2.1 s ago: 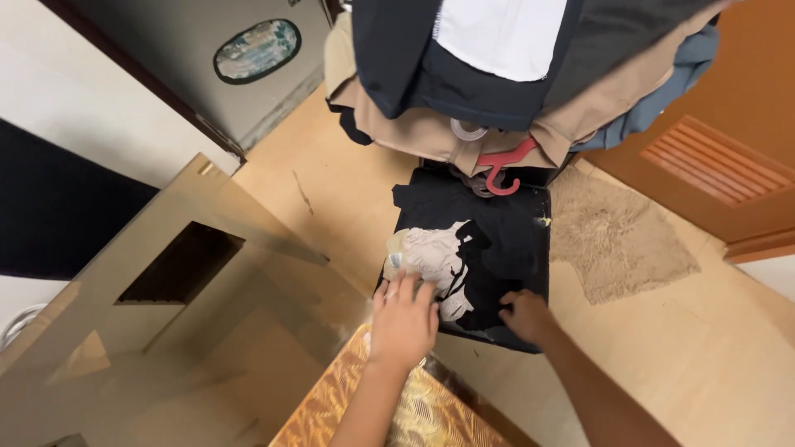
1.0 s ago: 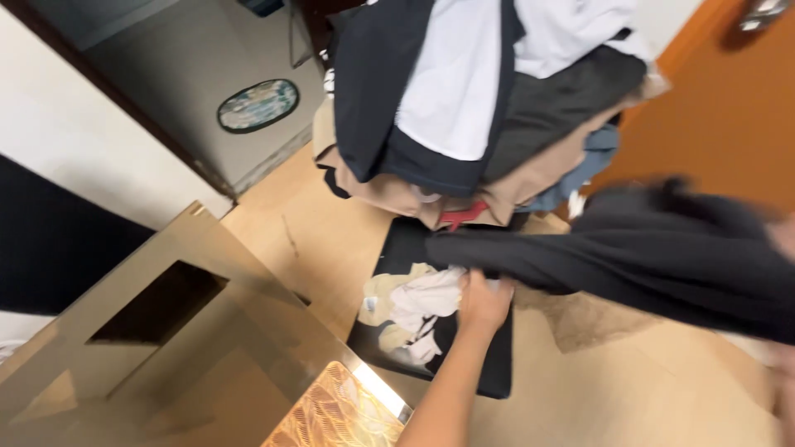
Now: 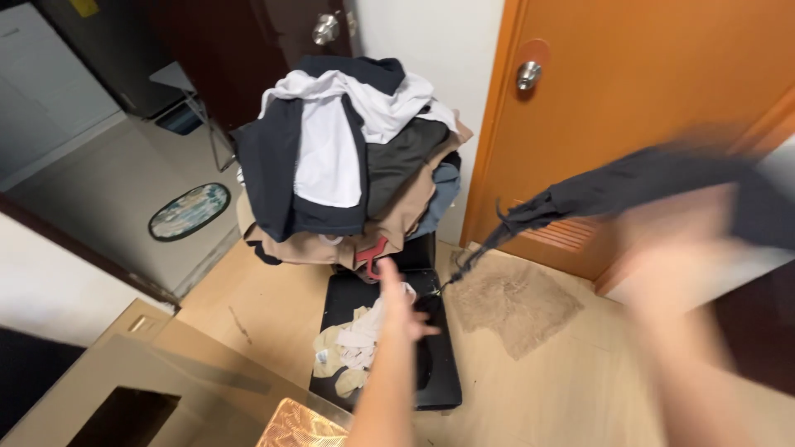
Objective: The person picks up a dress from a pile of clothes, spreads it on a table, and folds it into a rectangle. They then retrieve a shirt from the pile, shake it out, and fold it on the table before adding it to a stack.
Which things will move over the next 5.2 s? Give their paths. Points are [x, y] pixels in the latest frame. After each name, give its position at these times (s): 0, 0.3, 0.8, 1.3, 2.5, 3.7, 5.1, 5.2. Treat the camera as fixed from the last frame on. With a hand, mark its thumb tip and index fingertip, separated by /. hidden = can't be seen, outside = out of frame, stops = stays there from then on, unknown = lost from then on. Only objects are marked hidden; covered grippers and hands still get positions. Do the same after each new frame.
black dress: [658, 186] [540, 292] [585, 277] [522, 283] [250, 323] outside outside outside
left hand: [384, 259]/[400, 274] [494, 226]/[504, 247] [459, 209]/[461, 211] [492, 232]/[472, 223] outside outside outside outside
right hand: [537, 303]/[544, 286] [602, 341]/[587, 320] [667, 344]/[655, 327] [587, 341]/[587, 322] [328, 265]/[321, 242] outside outside outside

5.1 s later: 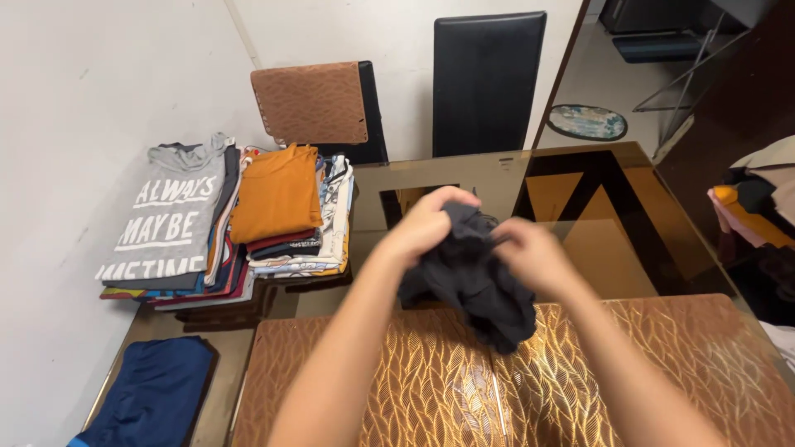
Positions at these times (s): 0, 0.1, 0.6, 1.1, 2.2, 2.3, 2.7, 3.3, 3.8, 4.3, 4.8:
black dress: [475, 276] [472, 273] [459, 325] [485, 11] [488, 251] [484, 251] [479, 266] [500, 290] [497, 304] [466, 276] [464, 281]
left hand: [449, 224]/[466, 212] [422, 250]/[441, 236] [394, 294]/[386, 271] unknown
right hand: [496, 249]/[497, 231] [542, 216]/[539, 211] [536, 294]/[533, 278] outside [533, 292]/[530, 274] [524, 302]/[524, 276] [514, 307]/[513, 283] [520, 284]/[508, 261] [529, 279]/[518, 257] [494, 274]/[491, 248] [554, 231]/[543, 229]

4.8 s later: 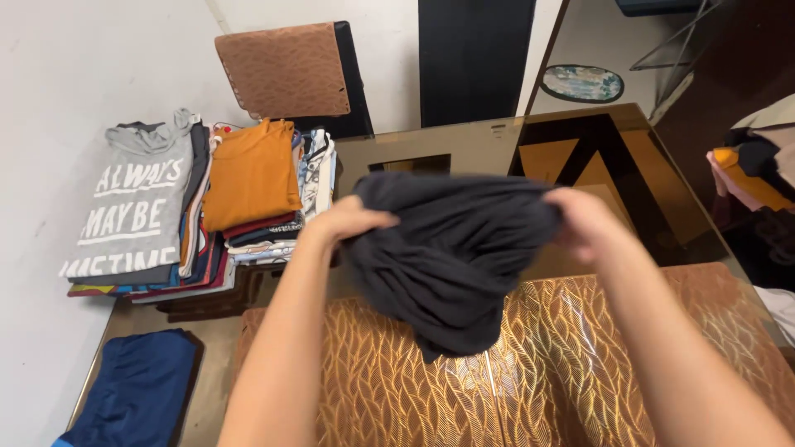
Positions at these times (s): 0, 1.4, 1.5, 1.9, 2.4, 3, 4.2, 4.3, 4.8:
black dress: [447, 255] [451, 305] [446, 299] [438, 306] [456, 297] [472, 260] [462, 266] [462, 261] [459, 254]
left hand: [402, 224]/[398, 212] [393, 253]/[385, 235] [389, 265]/[385, 248] [466, 275]/[440, 273] [436, 167]/[441, 170] [333, 165]/[335, 155] [354, 288]/[355, 284] [352, 261]/[354, 260] [400, 281]/[385, 275]
right hand: [540, 200]/[529, 198] [525, 253]/[526, 231] [508, 269]/[504, 260] [478, 289]/[499, 292] [478, 270]/[520, 257] [586, 183]/[583, 160] [502, 355]/[511, 343] [533, 317]/[534, 310] [480, 278]/[484, 276]

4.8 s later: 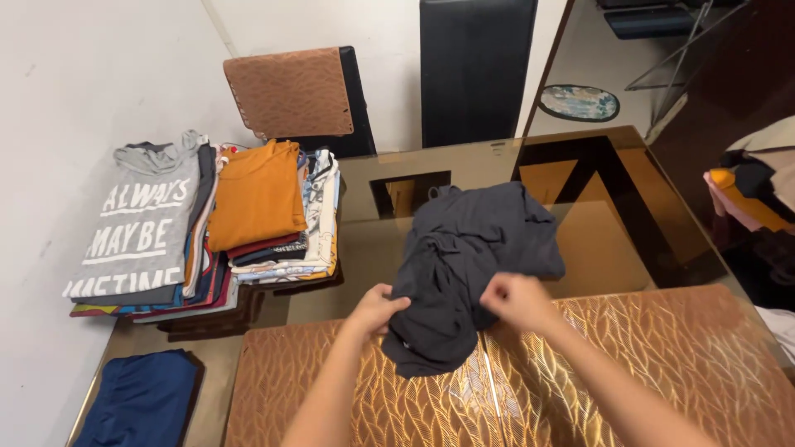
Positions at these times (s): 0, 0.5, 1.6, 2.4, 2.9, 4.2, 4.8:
black dress: [466, 267] [471, 249] outside [530, 2] outside outside outside
left hand: [407, 293]/[393, 287] [421, 221]/[420, 192] outside outside outside outside outside
right hand: [486, 291]/[490, 289] [462, 266]/[499, 232] unknown

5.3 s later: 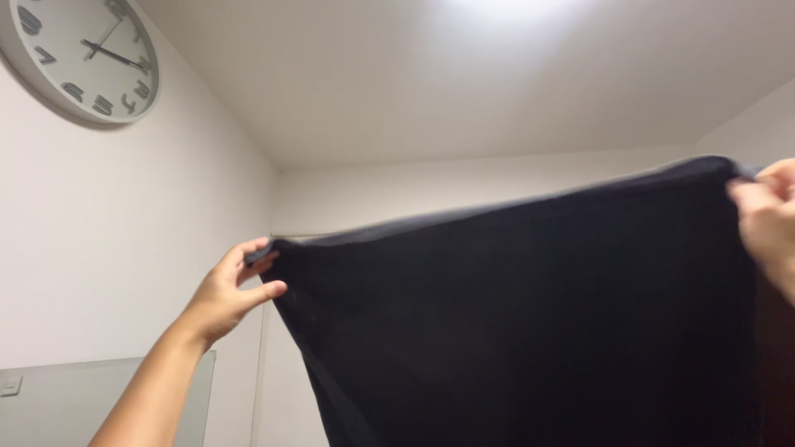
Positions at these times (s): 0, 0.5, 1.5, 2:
black dress: [522, 329] [516, 321] [514, 326] [492, 330]
left hand: [285, 285]/[270, 246] [304, 310]/[279, 230] [283, 302]/[270, 253] [252, 239]/[233, 239]
right hand: [741, 197]/[749, 206] [694, 201]/[712, 216] [695, 200]/[710, 159] [707, 209]/[698, 196]

